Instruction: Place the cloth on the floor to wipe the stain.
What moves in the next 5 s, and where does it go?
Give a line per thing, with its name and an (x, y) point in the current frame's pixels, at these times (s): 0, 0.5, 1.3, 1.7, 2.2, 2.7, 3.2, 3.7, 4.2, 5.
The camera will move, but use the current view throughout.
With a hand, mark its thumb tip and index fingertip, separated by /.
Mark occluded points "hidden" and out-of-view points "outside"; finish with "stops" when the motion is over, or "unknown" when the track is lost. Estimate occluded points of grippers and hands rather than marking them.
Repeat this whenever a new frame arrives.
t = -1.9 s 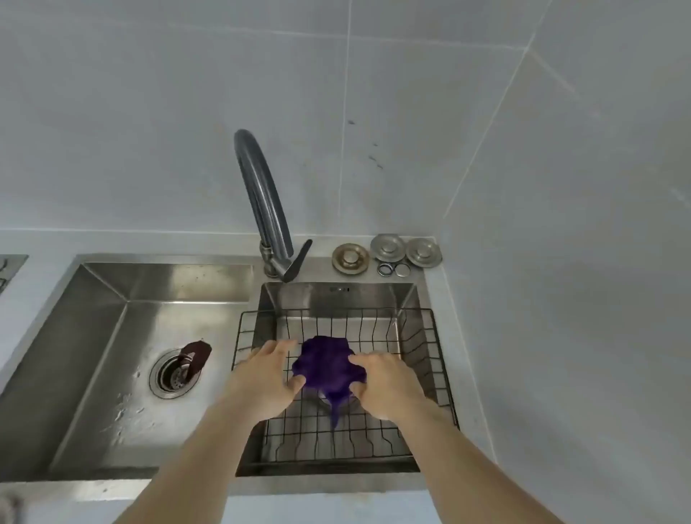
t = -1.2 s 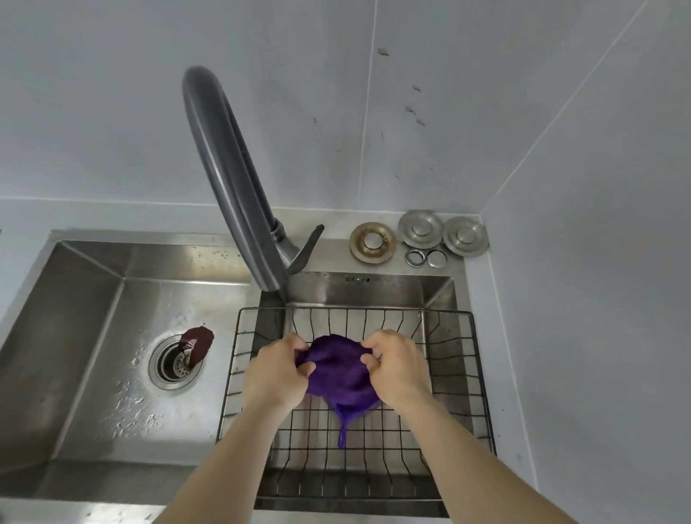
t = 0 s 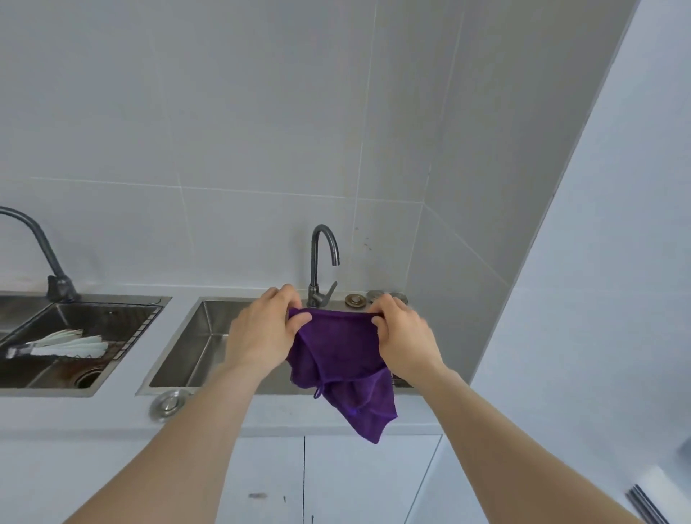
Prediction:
purple cloth: (343, 362) (390, 407) outside outside outside outside outside outside outside outside
left hand: (308, 310)/(297, 311) (360, 360)/(345, 358) outside outside outside outside outside outside stops
right hand: (381, 316)/(373, 314) (442, 370)/(435, 369) outside outside outside outside outside outside outside outside

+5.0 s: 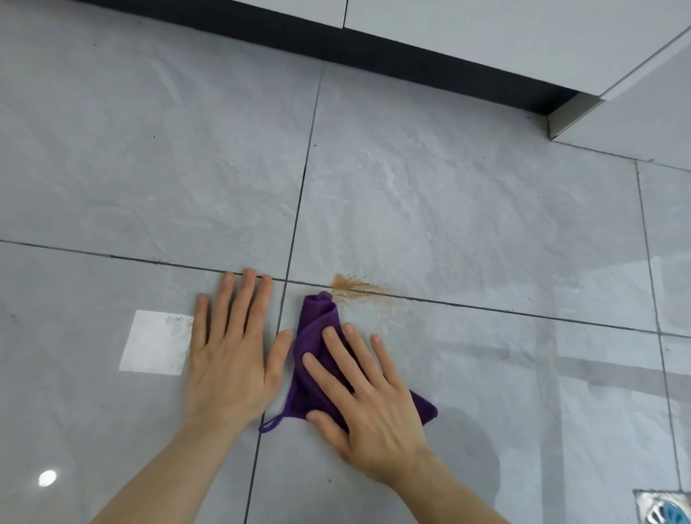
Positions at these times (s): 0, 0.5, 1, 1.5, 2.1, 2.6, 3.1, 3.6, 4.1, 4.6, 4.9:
purple cloth: (337, 373) (330, 255) (385, 289) (388, 290) (411, 319) (476, 314) (469, 348) (361, 376) (372, 409) (376, 410) (379, 455)
left hand: (282, 328)/(260, 280) (276, 328)/(248, 280) (281, 329)/(250, 280) (280, 330)/(250, 280) (282, 331)/(250, 282) (299, 345)/(268, 293) (294, 342)/(263, 288) (278, 326)/(248, 278) (299, 336)/(266, 277) (358, 477)/(377, 389) (341, 508)/(370, 451)
right hand: (313, 408)/(312, 353) (322, 269)/(331, 231) (369, 312)/(393, 279) (399, 352)/(400, 337) (424, 310)/(461, 277) (445, 312)/(472, 284) (432, 330)/(471, 316) (322, 412)/(335, 358) (373, 427)/(422, 362) (376, 460)/(389, 383) (407, 492)/(385, 448)

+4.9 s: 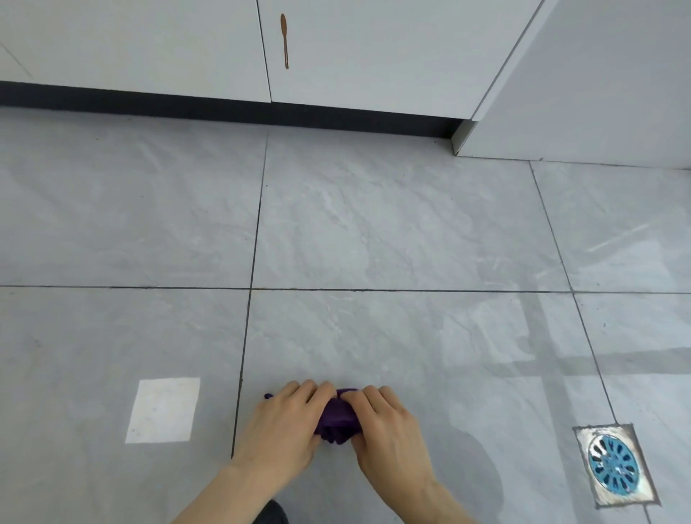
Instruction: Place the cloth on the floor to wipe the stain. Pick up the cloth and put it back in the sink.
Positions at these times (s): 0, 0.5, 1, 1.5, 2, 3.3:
purple cloth: (337, 417) (356, 346) hidden hidden hidden hidden
left hand: (309, 465)/(328, 413) (304, 349)/(314, 326) unknown
right hand: (365, 447)/(341, 409) (405, 362)/(388, 338) unknown

